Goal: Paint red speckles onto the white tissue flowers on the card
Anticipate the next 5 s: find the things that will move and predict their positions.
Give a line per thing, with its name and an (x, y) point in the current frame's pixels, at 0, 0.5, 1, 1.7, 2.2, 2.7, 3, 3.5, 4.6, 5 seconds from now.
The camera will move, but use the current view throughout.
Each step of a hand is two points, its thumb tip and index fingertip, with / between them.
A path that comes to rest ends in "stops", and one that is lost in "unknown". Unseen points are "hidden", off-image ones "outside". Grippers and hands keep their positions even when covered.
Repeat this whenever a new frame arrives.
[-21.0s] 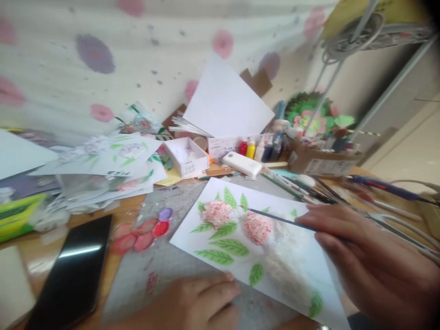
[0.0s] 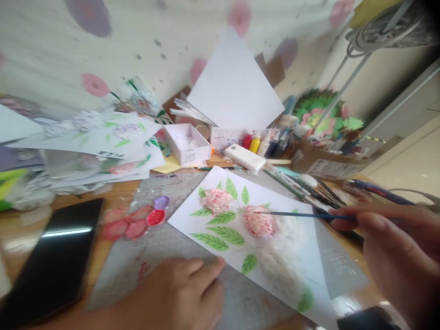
thin blue paintbrush: hidden (173, 220) (163, 213) (326, 228) (326, 229) (320, 230) (325, 231) (321, 234) stops
left hand: (217, 300)/(219, 295) (227, 299)/(216, 300) (233, 307)/(218, 303) (208, 297)/(219, 293) (214, 295)/(220, 294) (215, 296)/(222, 293) (217, 299)/(225, 293) (213, 300)/(223, 293) (239, 304)/(239, 273) (211, 299)/(222, 295)

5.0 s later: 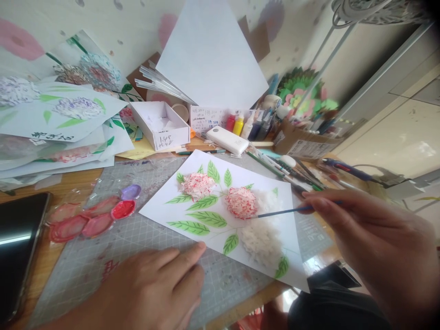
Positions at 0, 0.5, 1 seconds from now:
right hand: (309, 199)/(304, 204) (306, 199)/(302, 206) (318, 191)/(315, 198)

